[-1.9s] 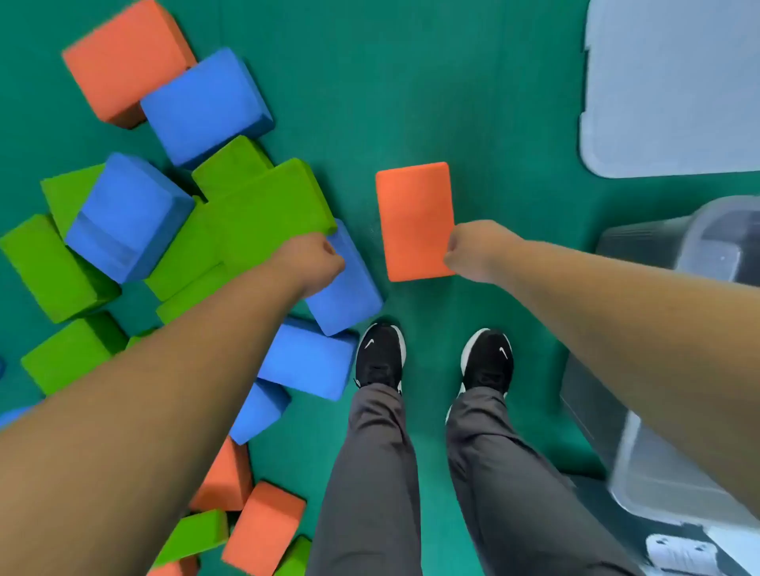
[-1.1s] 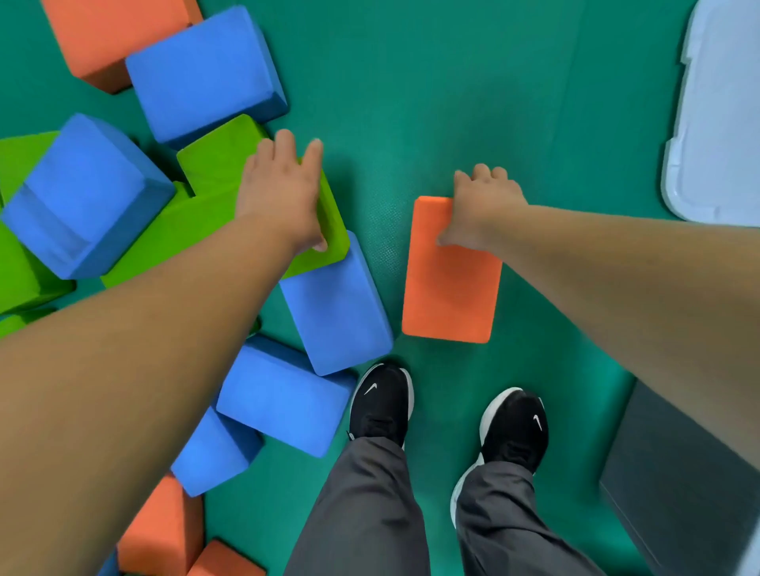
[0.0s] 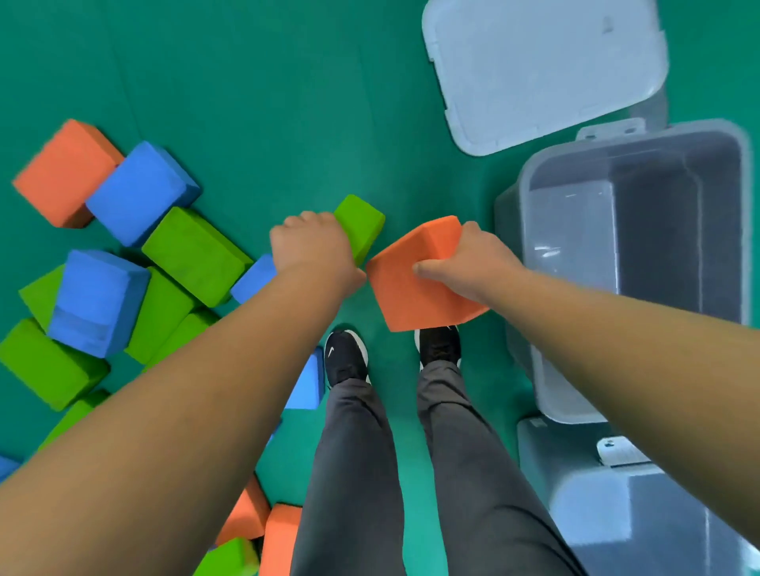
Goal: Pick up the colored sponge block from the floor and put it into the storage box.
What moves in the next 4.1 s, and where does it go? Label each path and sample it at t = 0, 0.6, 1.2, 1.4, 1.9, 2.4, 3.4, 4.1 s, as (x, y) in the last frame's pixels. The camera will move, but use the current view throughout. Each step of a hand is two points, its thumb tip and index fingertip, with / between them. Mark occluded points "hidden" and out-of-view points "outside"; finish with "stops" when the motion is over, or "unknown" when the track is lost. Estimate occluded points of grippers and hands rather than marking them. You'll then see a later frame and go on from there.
orange sponge block: (422, 279) (739, 206) (659, 334) (628, 335) hidden hidden (584, 338) (584, 338)
green sponge block: (354, 228) (693, 97) (682, 254) (652, 256) (583, 233) stops
blue sponge block: (306, 382) (306, 382) (306, 382) (306, 382) (306, 382) (306, 382) (292, 369) (288, 383)
blue sponge block: (254, 279) (254, 279) (254, 279) (254, 279) (254, 279) (254, 279) (264, 314) (287, 326)
left hand: (357, 269)/(317, 230) (689, 169)/(650, 94) (725, 258)/(726, 196) (639, 257)/(663, 225) (432, 287)/(422, 288) (332, 317)/(324, 323) (249, 391)/(233, 381) (262, 394)/(231, 391)
right hand: (417, 265)/(456, 244) outside (675, 329)/(722, 337) (663, 336)/(696, 339) (573, 271)/(579, 258) (394, 286)/(403, 282) (275, 320)/(273, 301) (270, 322)/(267, 284)

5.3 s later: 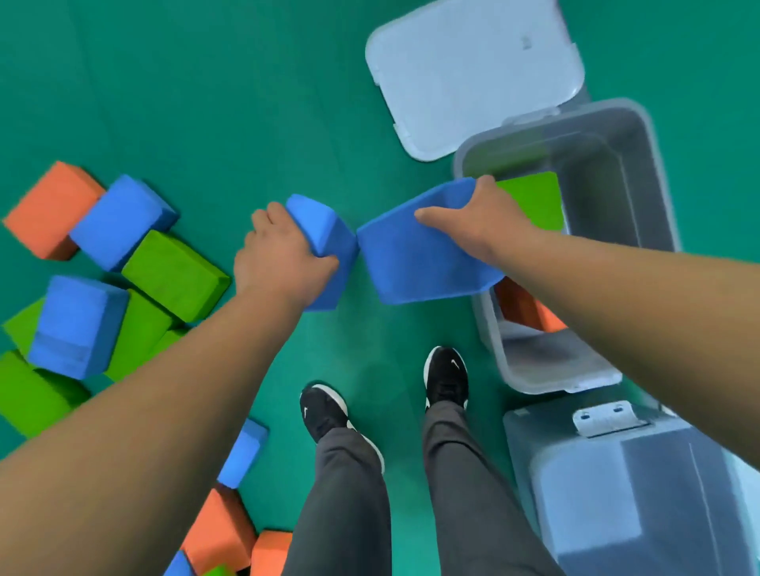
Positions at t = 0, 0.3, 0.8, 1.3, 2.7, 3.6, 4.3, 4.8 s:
blue sponge block: (323, 247) (439, 118) (536, 254) stops
blue sponge block: (427, 247) (560, 170) (623, 307) (596, 280) stops
orange sponge block: (220, 531) (220, 531) (220, 531) (220, 531) (220, 531) (226, 502) (229, 529) (241, 432)
blue sponge block: (242, 453) (242, 453) (242, 453) (242, 453) (242, 453) (225, 435) (244, 441) (315, 380)
left hand: (330, 260)/(284, 231) (484, 136)/(432, 86) (534, 270)/(515, 241) (445, 288)/(436, 273) (200, 558)/(204, 559) (197, 522)/(179, 494) (209, 535)/(203, 503) (245, 437)/(219, 416)
right hand: (417, 209)/(466, 195) (632, 112)/(669, 119) (642, 313)/(681, 301) (549, 290)/(558, 285) (214, 487)/(215, 488) (201, 455)/(164, 429) (222, 457)/(216, 418) (303, 401)/(316, 372)

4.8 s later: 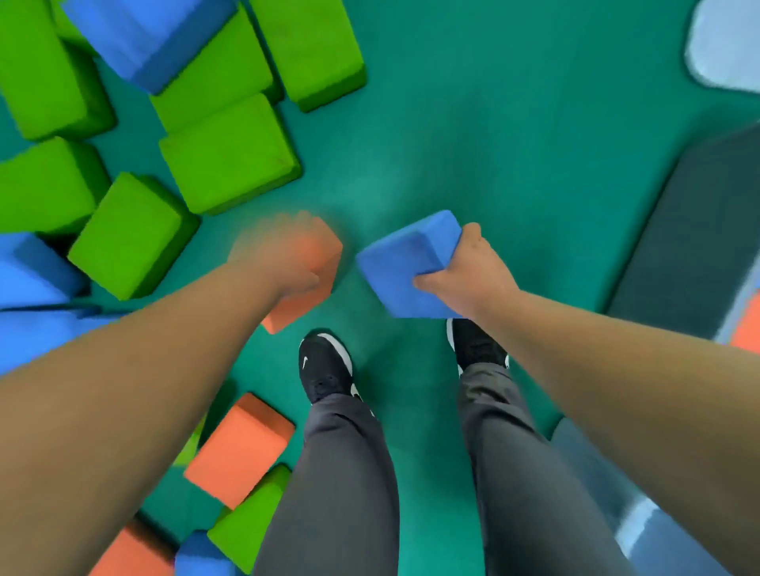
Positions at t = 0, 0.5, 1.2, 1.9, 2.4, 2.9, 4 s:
orange sponge block: (303, 273) (491, 233) outside outside outside outside outside
blue sponge block: (412, 266) (615, 303) outside outside outside outside outside
left hand: (319, 280)/(299, 236) (572, 255)/(553, 192) outside outside outside outside (639, 260)/(599, 241)
right hand: (422, 279)/(454, 253) (576, 304)/(625, 306) outside outside outside outside outside

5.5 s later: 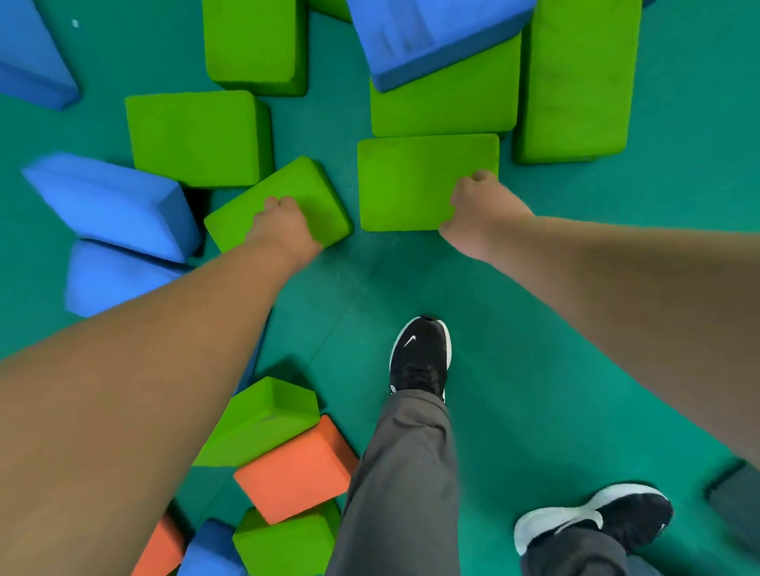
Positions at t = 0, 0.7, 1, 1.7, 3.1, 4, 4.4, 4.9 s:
green sponge block: (279, 211) (316, 246) (308, 255) (501, 315) outside outside outside hidden
green sponge block: (425, 182) (423, 209) (421, 228) (630, 350) outside outside outside hidden
left hand: (319, 248)/(285, 215) (323, 244)/(295, 182) (343, 271)/(311, 209) (498, 354)/(495, 305) outside outside outside/(755, 460) (479, 318)/(452, 328)
right hand: (455, 222)/(461, 203) (443, 243)/(476, 177) (457, 251)/(470, 216) (640, 398)/(704, 362) outside outside outside (647, 367)/(639, 371)

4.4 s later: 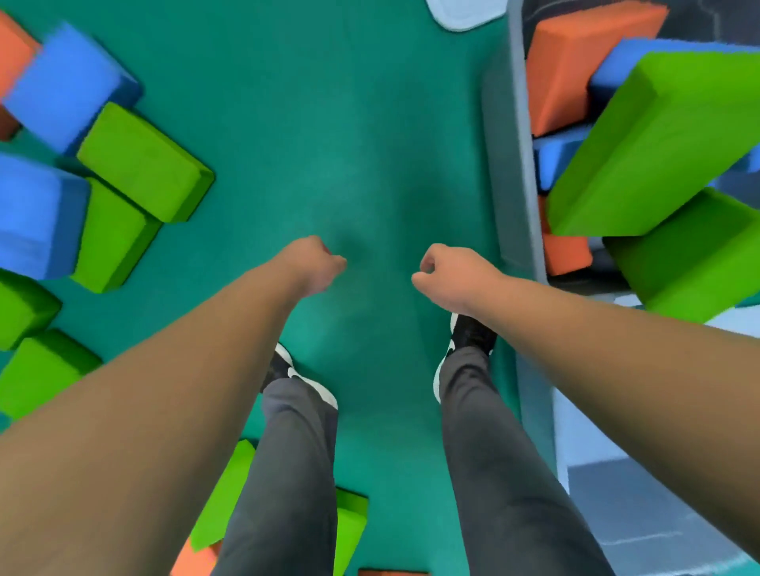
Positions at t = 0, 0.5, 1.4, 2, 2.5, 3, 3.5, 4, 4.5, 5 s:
orange sponge block: (272, 494) (272, 494) (272, 494) (272, 494) (282, 485) (281, 504) (155, 492) (122, 389) (229, 348) (385, 342)
green sponge block: (226, 493) (226, 493) (226, 493) (226, 493) (219, 505) (199, 500) (109, 429) (75, 303) (295, 280) (483, 304)
left hand: (335, 262)/(324, 280) (149, 353)/(161, 364) (132, 471)/(143, 476) (224, 506)/(241, 506) (268, 523)/(272, 536) (259, 532)/(268, 551) (130, 505)/(114, 531) (83, 391)/(61, 408) (209, 336)/(159, 324) (402, 323)/(335, 293)
right hand: (418, 273)/(427, 270) (218, 300)/(236, 298) (138, 409)/(124, 410) (169, 466)/(157, 460) (212, 514)/(180, 503) (198, 510)/(165, 492) (102, 448)/(68, 421) (65, 325)/(42, 280) (276, 307)/(297, 259) (484, 329)/(519, 291)

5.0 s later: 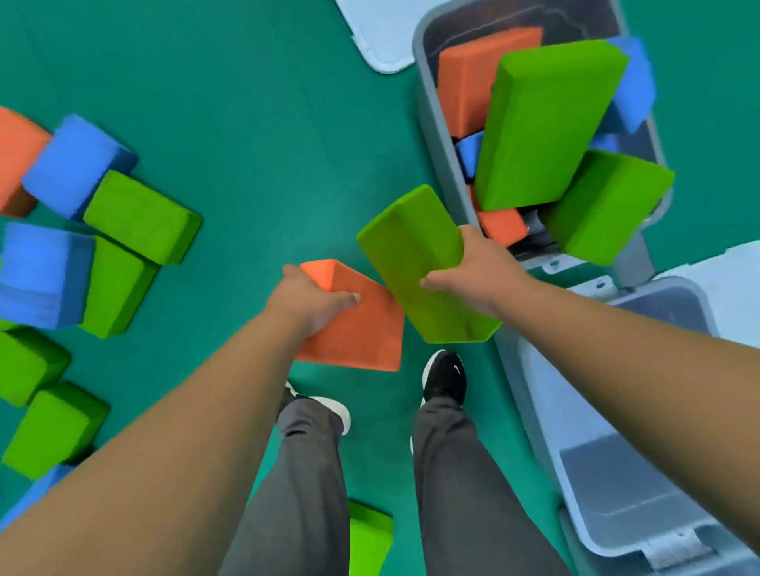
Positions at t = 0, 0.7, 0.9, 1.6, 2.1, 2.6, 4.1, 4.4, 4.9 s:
orange sponge block: (351, 318) outside outside (548, 7) (518, 18) (518, 18) hidden hidden hidden
green sponge block: (425, 267) outside outside (654, 80) (674, 127) (674, 127) hidden hidden hidden
left hand: (358, 292)/(301, 279) outside outside (510, 55)/outside (481, 183)/(477, 145) (445, 250)/(449, 233) outside outside outside
right hand: (421, 280)/(449, 248) outside outside (636, 165)/(744, 91) (629, 255)/(688, 227) (586, 280)/(611, 255) (162, 510)/(165, 490) (159, 562)/(157, 542) (160, 555)/(152, 555)

